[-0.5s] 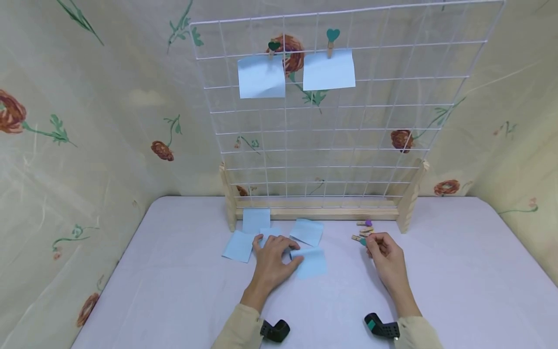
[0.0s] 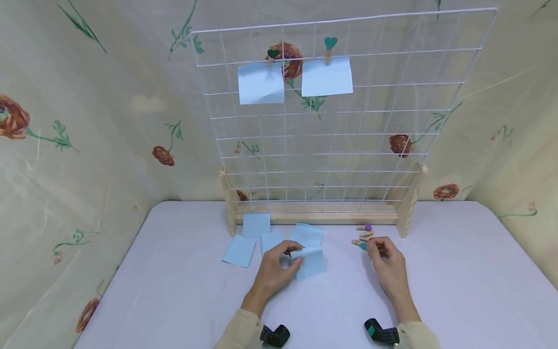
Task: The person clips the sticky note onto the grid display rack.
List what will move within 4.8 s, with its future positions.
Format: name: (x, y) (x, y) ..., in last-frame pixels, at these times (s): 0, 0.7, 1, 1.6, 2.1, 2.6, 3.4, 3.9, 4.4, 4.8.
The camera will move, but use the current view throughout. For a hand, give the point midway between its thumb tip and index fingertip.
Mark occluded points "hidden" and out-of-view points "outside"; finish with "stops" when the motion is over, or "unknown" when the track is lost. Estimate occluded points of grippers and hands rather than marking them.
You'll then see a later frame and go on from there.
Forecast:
light blue sticky note: (309, 262) (305, 259) (308, 259) (307, 260) (305, 259) (305, 260) (311, 251) (324, 234) (335, 211) (339, 202)
wooden clothespin with teal heart: (360, 244) (360, 244) (360, 244) (360, 246) (365, 246) (366, 246) (368, 244) (370, 243) (373, 236) (376, 225)
left hand: (311, 249) (308, 246) (306, 243) (306, 241) (307, 243) (307, 242) (315, 231) (325, 216) (334, 196) (336, 185)
right hand: (374, 238) (372, 239) (368, 241) (368, 241) (371, 236) (371, 236) (370, 235) (370, 235) (374, 229) (380, 218)

